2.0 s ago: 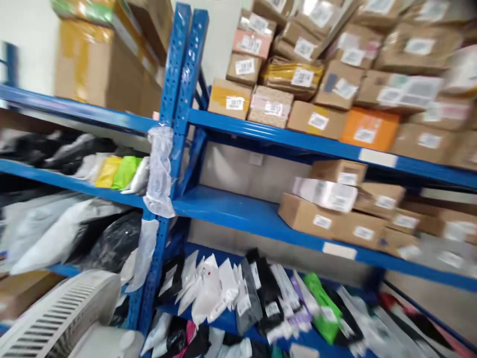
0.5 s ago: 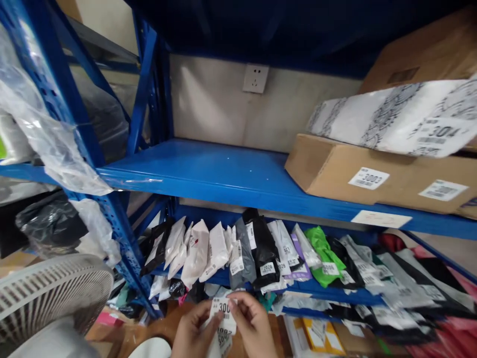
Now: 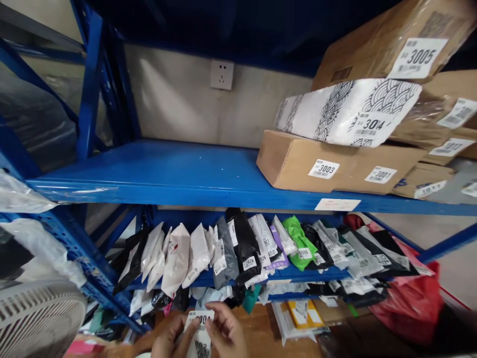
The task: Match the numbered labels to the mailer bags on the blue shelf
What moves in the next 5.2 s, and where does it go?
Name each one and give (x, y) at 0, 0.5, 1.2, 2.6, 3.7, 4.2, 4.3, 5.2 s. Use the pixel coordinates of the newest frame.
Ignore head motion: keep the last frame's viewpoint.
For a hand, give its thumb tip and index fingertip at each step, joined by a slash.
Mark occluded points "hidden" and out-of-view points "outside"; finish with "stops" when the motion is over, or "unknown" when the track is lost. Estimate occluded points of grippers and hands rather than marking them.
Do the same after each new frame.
strip of numbered labels: (200, 336) (212, 321) (221, 292) (228, 300) (232, 295) stops
label numbered 3001: (200, 320) (211, 309) (218, 276) (225, 273) (231, 284) (231, 280) (231, 278) (230, 270)
label numbered 3002: (200, 345) (211, 329) (222, 290) (229, 287) (234, 300) (234, 295) (234, 294) (234, 286)
right hand: (207, 319)/(203, 306) (229, 264)/(223, 261) (218, 264)/(214, 252) (227, 268)/(226, 272) (248, 253)/(242, 249) (249, 255)/(244, 251) (249, 256)/(244, 252) (233, 269)/(233, 270)

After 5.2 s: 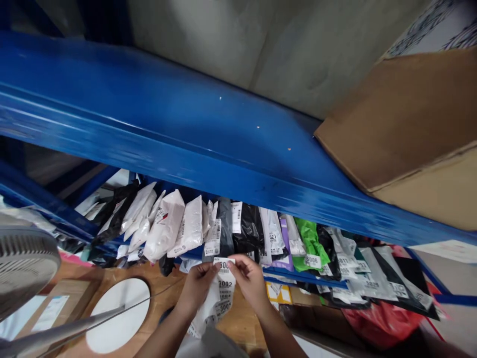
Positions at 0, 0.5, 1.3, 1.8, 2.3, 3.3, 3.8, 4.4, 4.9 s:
strip of numbered labels: (221, 293) (229, 299) (221, 301) (213, 303) (213, 308) (191, 282) (198, 292) (216, 278) (216, 271)
label numbered 3001: (224, 266) (227, 259) (250, 236) stops
label numbered 3002: (224, 284) (230, 279) (223, 282) (215, 275) (214, 259) hidden hidden hidden hidden
label numbered 3003: (224, 297) (231, 298) (223, 306) (216, 297) (215, 277) (196, 269) (197, 266) hidden hidden
left hand: (221, 263)/(216, 278) (229, 268)/(223, 279) (214, 290)/(213, 296) (215, 281)/(215, 286) (215, 275)/(210, 286) (186, 288)/(188, 298) (197, 271)/(200, 271) (212, 244)/(213, 246) (211, 237)/(212, 237)
right hand: (227, 263)/(226, 262) (235, 255)/(232, 258) (237, 263)/(234, 257) (215, 276)/(216, 275) (220, 253)/(218, 256) (208, 254)/(203, 250) (200, 261)/(203, 261) (217, 236)/(213, 241) (215, 235)/(213, 234)

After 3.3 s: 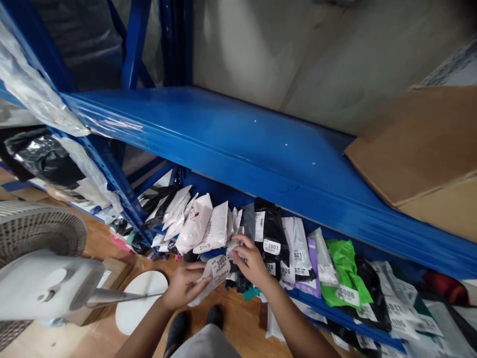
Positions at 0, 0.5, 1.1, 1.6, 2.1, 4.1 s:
strip of numbered labels: (215, 273) (219, 286) (235, 280) (236, 275) (236, 278) (237, 270)
left hand: (210, 277)/(211, 288) (220, 266)/(222, 268) (235, 246)/(235, 249) (233, 240)/(234, 241) (236, 240)/(233, 236) (230, 240)/(230, 242)
right hand: (231, 253)/(226, 249) (223, 258)/(226, 259) (239, 240)/(236, 244) (238, 240)/(235, 239) (238, 237)/(234, 231) (228, 243)/(232, 240)

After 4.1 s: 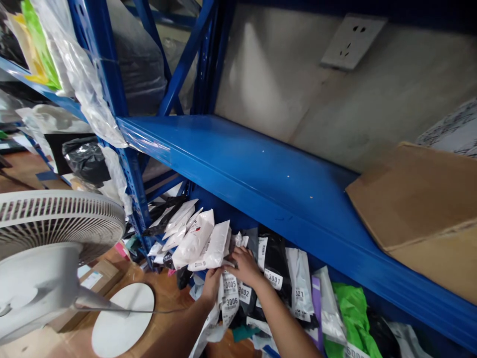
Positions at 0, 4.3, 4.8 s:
right hand: (225, 265)/(229, 262) (229, 257)/(225, 257) (231, 254)/(226, 255)

